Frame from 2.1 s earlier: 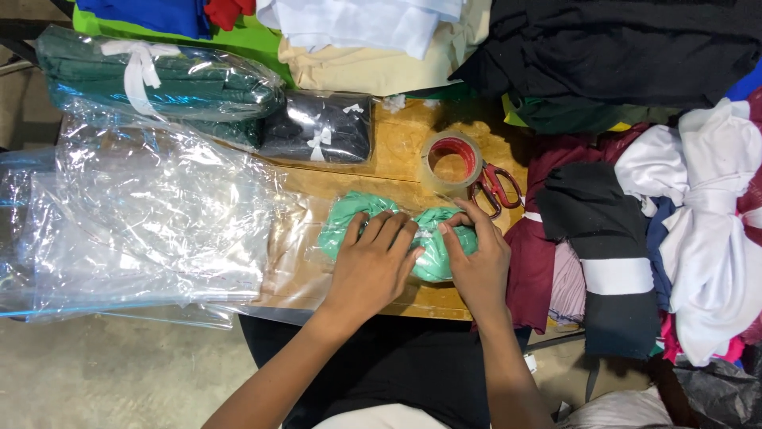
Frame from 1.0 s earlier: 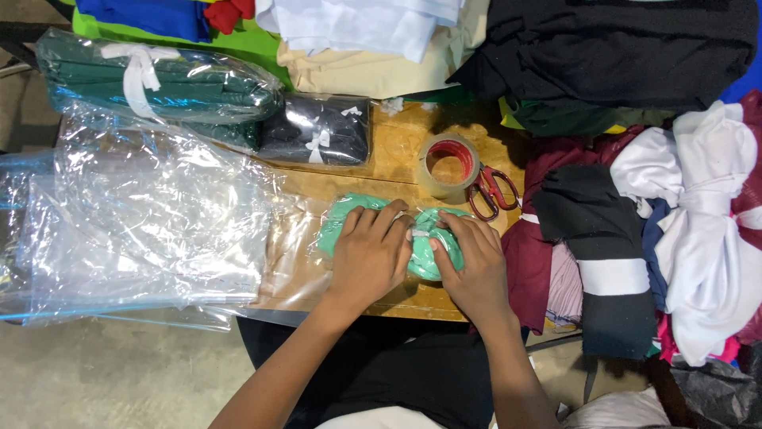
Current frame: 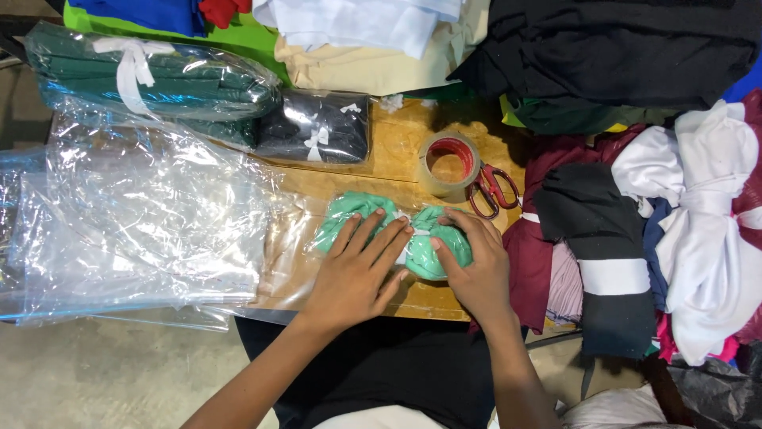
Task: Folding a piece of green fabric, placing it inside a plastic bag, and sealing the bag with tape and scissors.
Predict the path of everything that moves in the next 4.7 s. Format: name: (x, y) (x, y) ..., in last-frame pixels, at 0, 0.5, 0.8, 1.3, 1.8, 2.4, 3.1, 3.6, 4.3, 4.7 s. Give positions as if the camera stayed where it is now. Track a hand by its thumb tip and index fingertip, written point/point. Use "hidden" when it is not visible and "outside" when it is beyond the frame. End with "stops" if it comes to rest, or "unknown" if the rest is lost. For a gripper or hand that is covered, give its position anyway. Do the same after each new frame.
left hand: (406, 270)/(413, 229) (404, 267)/(408, 228) (405, 268)/(407, 226) (404, 267)/(407, 227) (404, 266)/(407, 229) (404, 267)/(406, 228) (404, 267)/(413, 232) (404, 262)/(413, 227) (402, 263)/(410, 225) (378, 271)/(390, 240)
right hand: (435, 240)/(444, 211) (473, 209)/(466, 193) (440, 209)/(430, 210) (432, 206)/(426, 208) (441, 210)/(430, 213) (430, 220)/(426, 219) (427, 222)/(422, 225) (424, 213)/(417, 215) (419, 212)/(413, 207) (422, 253)/(415, 215)

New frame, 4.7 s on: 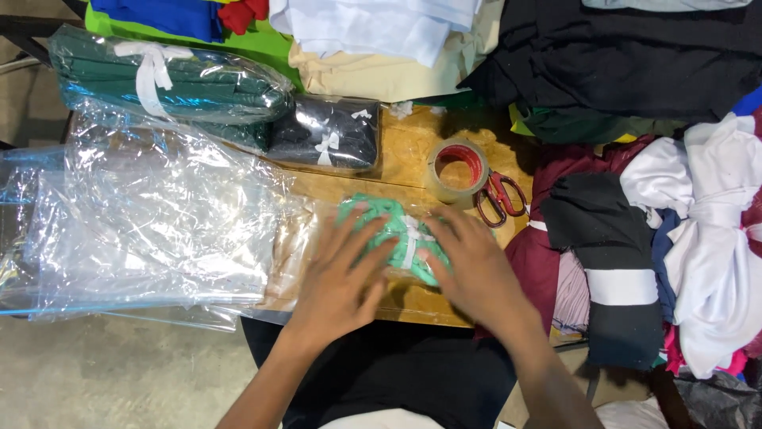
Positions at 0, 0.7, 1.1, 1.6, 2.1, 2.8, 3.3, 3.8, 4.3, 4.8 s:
clear tape roll with red core: (457, 172) (457, 172) (457, 172) (457, 172) (457, 172) (457, 172) (457, 172) (456, 169) (421, 172) (432, 170)
left hand: (385, 274)/(397, 243) (357, 263)/(340, 219) (357, 257)/(339, 215) (357, 249)/(350, 217) (359, 235)/(353, 207) (358, 234)/(354, 207) (380, 268)/(377, 236) (388, 272)/(389, 241) (381, 198)/(383, 168) (405, 150)/(412, 145)
right hand: (428, 257)/(421, 219) (435, 274)/(449, 220) (443, 265)/(443, 247) (427, 272)/(427, 264) (426, 270)/(419, 261) (378, 263)/(377, 225) (392, 263)/(384, 224) (455, 201)/(459, 179) (444, 190)/(435, 179) (446, 190)/(438, 173)

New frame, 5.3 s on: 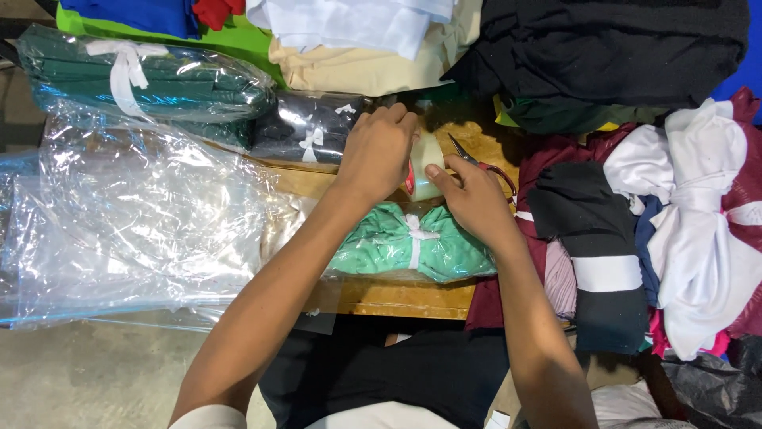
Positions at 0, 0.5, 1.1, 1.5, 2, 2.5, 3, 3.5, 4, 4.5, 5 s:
red-handled scissors: (480, 166) (480, 166) (477, 172) (489, 170) (518, 170) (480, 171) (483, 171) (485, 165) (483, 162) (467, 158) (470, 175)
cut strip of clear tape: hidden hidden hidden hidden hidden hidden hidden hidden (453, 120) (451, 114) (424, 111)
left hand: (406, 141)/(411, 138) (421, 137)/(422, 132) (422, 153)/(425, 139) (426, 142)/(427, 141) (426, 139)/(426, 139) (434, 142)/(433, 142) (435, 141)/(437, 138) (431, 147)/(441, 124) (434, 144)/(443, 118) (445, 141)/(442, 118) (415, 133)/(420, 117)
right hand: (435, 171)/(431, 175) (436, 170)/(436, 164) (474, 195)/(484, 168) (494, 183)/(496, 148) (509, 209)/(517, 149) (476, 209)/(479, 150) (491, 194)/(480, 155) (485, 197)/(485, 139) (484, 181)/(487, 149) (470, 177)/(479, 143) (453, 163)/(435, 150)

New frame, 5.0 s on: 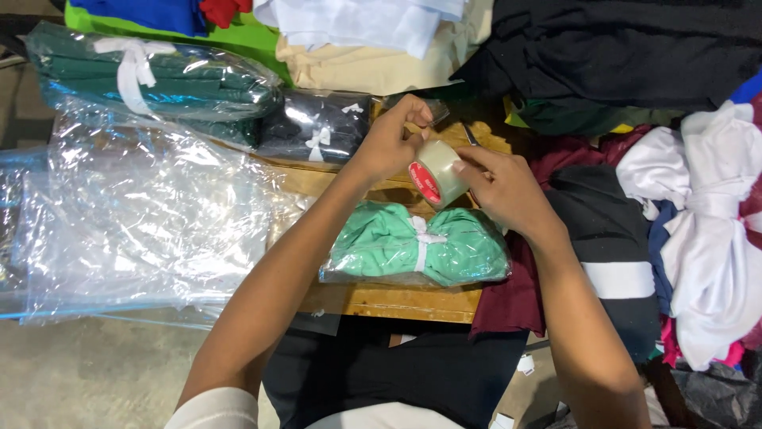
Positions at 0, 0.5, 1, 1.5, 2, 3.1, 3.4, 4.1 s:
clear tape roll with red core: (438, 174) (441, 152) stops
cut strip of clear tape: (433, 111) (386, 85) (371, 170) (391, 258) (396, 259) (378, 242) (382, 236) hidden
left hand: (424, 133)/(429, 117) (400, 124)/(399, 109) (388, 196)/(391, 195) (387, 271)/(392, 267) (381, 284)/(388, 253) (359, 271)/(364, 249) (366, 266)/(372, 235) (366, 244)/(378, 231)
right hand: (463, 164)/(445, 150) (438, 181)/(437, 159) (430, 217)/(427, 177) (403, 265)/(395, 254) (408, 267)/(407, 263) (391, 250)/(398, 220) (390, 253)/(395, 225) (388, 253)/(390, 223)

